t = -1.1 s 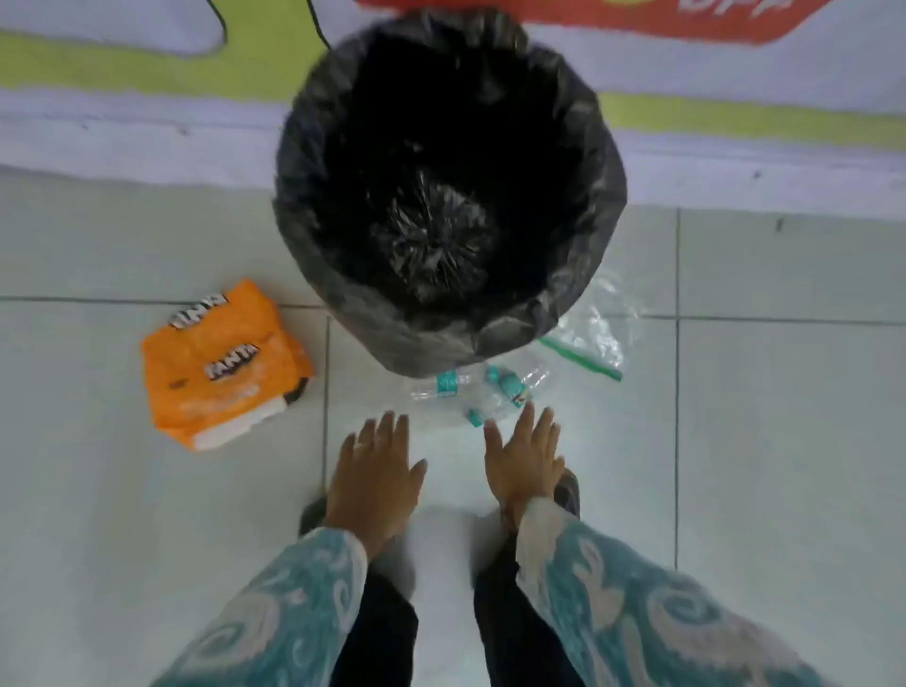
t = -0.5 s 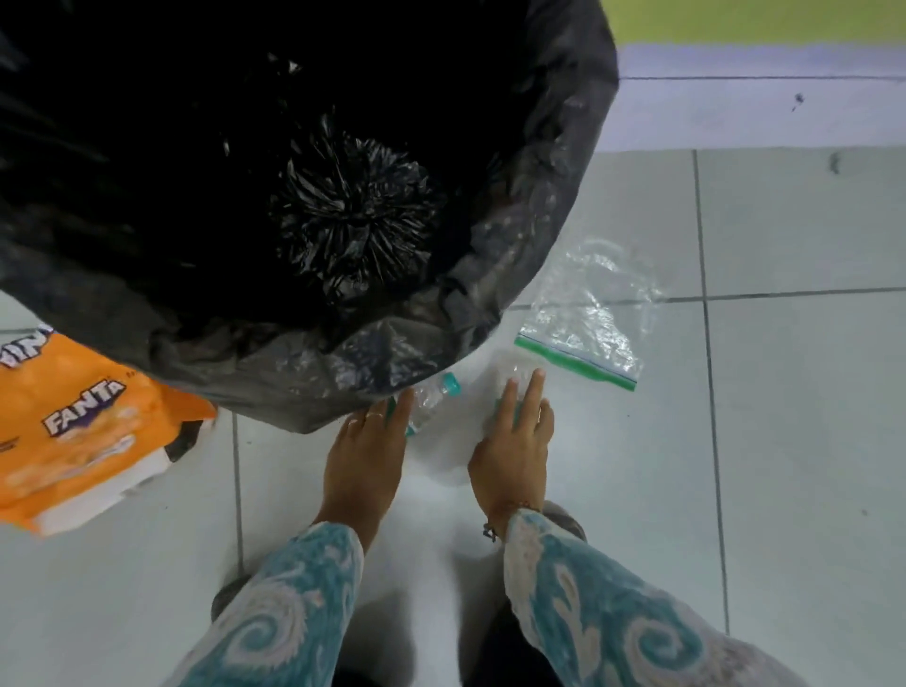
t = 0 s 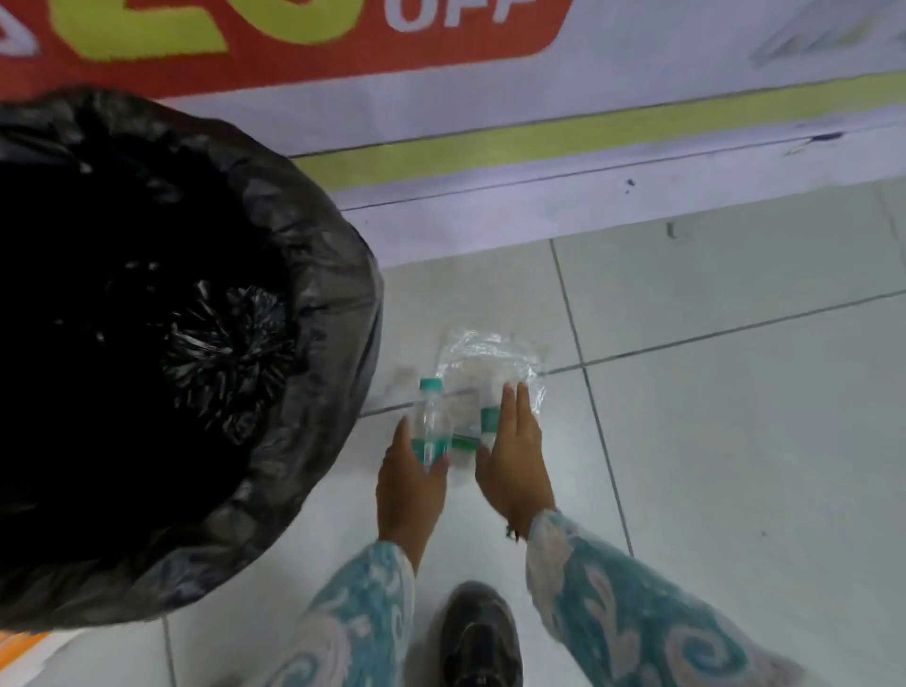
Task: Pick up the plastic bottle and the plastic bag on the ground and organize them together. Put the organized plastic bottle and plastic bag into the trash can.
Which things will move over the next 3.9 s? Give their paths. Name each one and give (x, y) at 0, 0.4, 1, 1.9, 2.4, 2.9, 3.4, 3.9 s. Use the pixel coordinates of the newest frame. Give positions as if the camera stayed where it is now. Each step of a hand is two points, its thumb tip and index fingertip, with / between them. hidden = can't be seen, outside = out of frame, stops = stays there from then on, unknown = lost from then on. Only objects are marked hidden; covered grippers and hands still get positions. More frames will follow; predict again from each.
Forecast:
clear plastic bottle with teal label: (430, 436) (453, 378) (438, 417) outside outside outside outside outside
clear plastic bottle with teal label: (493, 418) (505, 383) (480, 419) outside outside outside outside outside
clear zip bag with green seal: (481, 371) (481, 371) (462, 429) outside outside outside outside outside
orange Fanta plastic wrapper: (25, 652) (25, 652) (25, 652) (25, 652) (25, 652) (25, 652) outside outside
left hand: (448, 441)/(411, 403) (460, 375)/(423, 362) (445, 417)/(417, 408) outside outside outside outside outside
right hand: (481, 435)/(506, 375) (498, 384)/(533, 363) (469, 426)/(476, 428) outside outside outside/(30, 492) outside outside

